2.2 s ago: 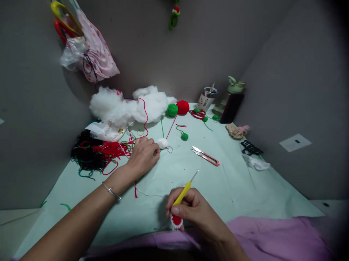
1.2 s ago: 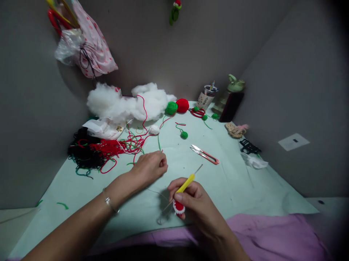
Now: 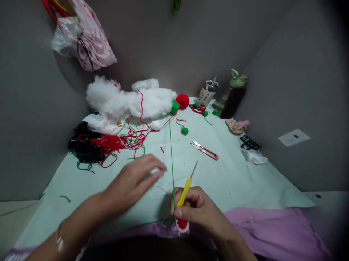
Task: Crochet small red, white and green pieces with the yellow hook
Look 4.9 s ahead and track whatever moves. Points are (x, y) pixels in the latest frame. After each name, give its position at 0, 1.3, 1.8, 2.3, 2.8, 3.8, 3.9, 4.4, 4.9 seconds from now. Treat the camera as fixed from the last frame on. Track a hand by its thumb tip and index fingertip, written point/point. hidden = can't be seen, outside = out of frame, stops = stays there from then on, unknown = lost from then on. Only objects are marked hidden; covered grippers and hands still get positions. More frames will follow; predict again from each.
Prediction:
yellow crochet hook: (185, 192) (187, 192) (202, 178) (190, 230) (204, 190) (212, 187) (206, 179) (200, 183) (198, 179)
red and white crochet piece: (182, 225) (184, 226) (188, 200) (180, 194) (173, 189) (167, 188) (170, 190) (178, 191) (178, 187)
left hand: (162, 172)/(166, 175) (172, 184)/(169, 203) (156, 173)/(157, 167) (175, 188)/(172, 168) (172, 183)/(170, 165) (169, 181)/(170, 168) (170, 182)/(169, 168) (175, 185)/(173, 170) (176, 187)/(171, 170)
right hand: (173, 216)/(172, 216) (174, 215)/(173, 216) (182, 187)/(179, 188) (176, 197)/(167, 191) (180, 183)/(177, 183) (189, 184)/(183, 182) (190, 180)/(184, 182) (178, 185)/(181, 185) (178, 179)/(181, 180)

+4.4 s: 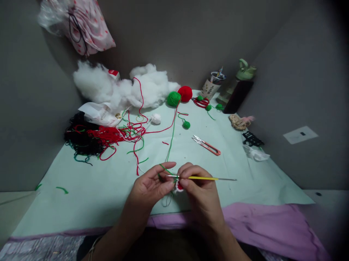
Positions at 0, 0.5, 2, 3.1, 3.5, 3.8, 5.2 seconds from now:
yellow crochet hook: (202, 178) (200, 174) (209, 170) (209, 185) (205, 172) (202, 174) (214, 183)
red and white crochet piece: (179, 186) (179, 181) (171, 187) (175, 184) (177, 182) (177, 182) (176, 174)
left hand: (176, 180)/(174, 165) (177, 182)/(172, 164) (172, 183)/(170, 169) (175, 185)/(169, 172) (181, 187)/(171, 163) (183, 189)/(175, 165) (168, 178)/(167, 162)
right hand: (179, 180)/(182, 180) (180, 174)/(182, 175) (194, 169)/(186, 177) (191, 181)/(181, 183) (194, 171)/(188, 176) (193, 175)/(186, 178) (192, 179)/(184, 182)

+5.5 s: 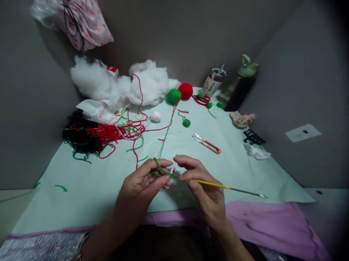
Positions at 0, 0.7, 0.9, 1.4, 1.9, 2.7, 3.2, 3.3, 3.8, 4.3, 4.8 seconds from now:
yellow crochet hook: (211, 184) (209, 179) (210, 179) (210, 208) (214, 194) (207, 188) (210, 187) (213, 179) (208, 178) (215, 181) (215, 205)
red and white crochet piece: (173, 172) (169, 178) (169, 178) (171, 180) (167, 184) (173, 184) (161, 184) (161, 185) (170, 185) (167, 186) (171, 182)
left hand: (170, 176)/(170, 166) (162, 171)/(165, 163) (161, 171)/(165, 162) (169, 176)/(166, 161) (170, 177)/(171, 159) (174, 176)/(171, 158) (168, 176)/(171, 161) (168, 177)/(171, 165) (171, 177)/(171, 165) (169, 179)/(171, 169) (174, 183)/(169, 167)
right hand: (188, 180)/(179, 180) (189, 174)/(179, 179) (189, 175)/(179, 179) (183, 189)/(172, 186) (189, 185)/(179, 180) (182, 179)/(173, 175) (189, 181)/(180, 178) (194, 177)/(186, 178) (188, 174)/(181, 175) (194, 180)/(184, 182) (188, 190)/(177, 187)

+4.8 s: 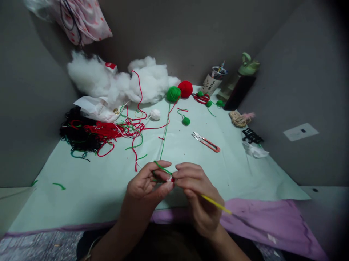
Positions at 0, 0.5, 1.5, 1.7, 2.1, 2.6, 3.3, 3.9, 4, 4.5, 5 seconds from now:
yellow crochet hook: (214, 203) (212, 172) (217, 191) (211, 173) (207, 182) (214, 178) (209, 169) (213, 174) (215, 176) (217, 224) (205, 245)
red and white crochet piece: (171, 180) (179, 192) (167, 181) (168, 180) (171, 181) (163, 179) (169, 184) (166, 182) (166, 181) (169, 177) (168, 181)
left hand: (173, 180)/(168, 165) (175, 183)/(177, 170) (169, 174)/(168, 158) (167, 173)/(166, 156) (173, 176)/(171, 160) (167, 171)/(169, 164) (169, 176)/(171, 164) (166, 174)/(170, 165) (166, 174)/(170, 166) (169, 177)/(168, 161) (162, 184)/(171, 170)
right hand: (188, 187)/(176, 185) (202, 176)/(194, 183) (192, 183)/(182, 180) (195, 172)/(186, 175) (184, 176)/(176, 177) (191, 176)/(182, 175) (193, 169)/(186, 175) (194, 174)/(184, 180) (193, 176)/(184, 180) (185, 194)/(174, 189) (178, 204)/(176, 185)

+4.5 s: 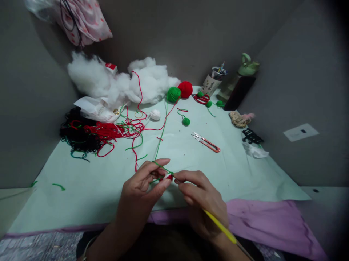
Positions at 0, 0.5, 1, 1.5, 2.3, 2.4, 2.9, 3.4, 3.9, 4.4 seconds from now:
yellow crochet hook: (218, 225) (206, 246) (207, 243) (191, 228) (199, 209) (191, 218) (204, 181) (208, 180) (220, 183) (217, 185)
red and white crochet piece: (170, 178) (169, 182) (167, 184) (173, 187) (172, 187) stops
left hand: (170, 178)/(168, 161) (162, 185)/(172, 170) (168, 181)/(171, 177) (176, 189)/(174, 164) (175, 179)/(170, 159) (175, 180)/(173, 161) (176, 183)/(173, 166) (174, 179)/(174, 172) (172, 177)/(170, 174) (172, 177)/(170, 176)
right hand: (186, 195)/(174, 190) (179, 205)/(176, 186) (177, 202)/(174, 182) (168, 197)/(164, 192) (174, 189)/(167, 180) (173, 192)/(166, 180) (185, 178)/(178, 178) (188, 175)/(181, 175) (198, 177)/(188, 177) (195, 179)/(186, 179)

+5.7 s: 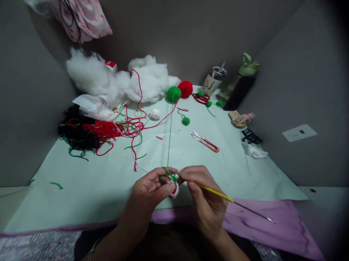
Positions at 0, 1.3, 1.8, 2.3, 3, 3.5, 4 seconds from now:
yellow crochet hook: (215, 192) (219, 190) (224, 194) (221, 199) (219, 198) (207, 188) (203, 179)
red and white crochet piece: (174, 188) (170, 186) (168, 185) (168, 186) (166, 187) (171, 190) (171, 187)
left hand: (177, 182)/(176, 173) (175, 179)/(175, 177) (173, 176)/(174, 176) (172, 175)/(173, 177) (171, 176)/(173, 179) (175, 181)/(173, 169) (177, 182)/(171, 165)
right hand: (189, 180)/(180, 179) (195, 181)/(185, 181) (198, 183)/(189, 181) (193, 187)/(183, 183) (192, 188)/(182, 183) (184, 182)/(175, 180) (184, 175)/(176, 176)

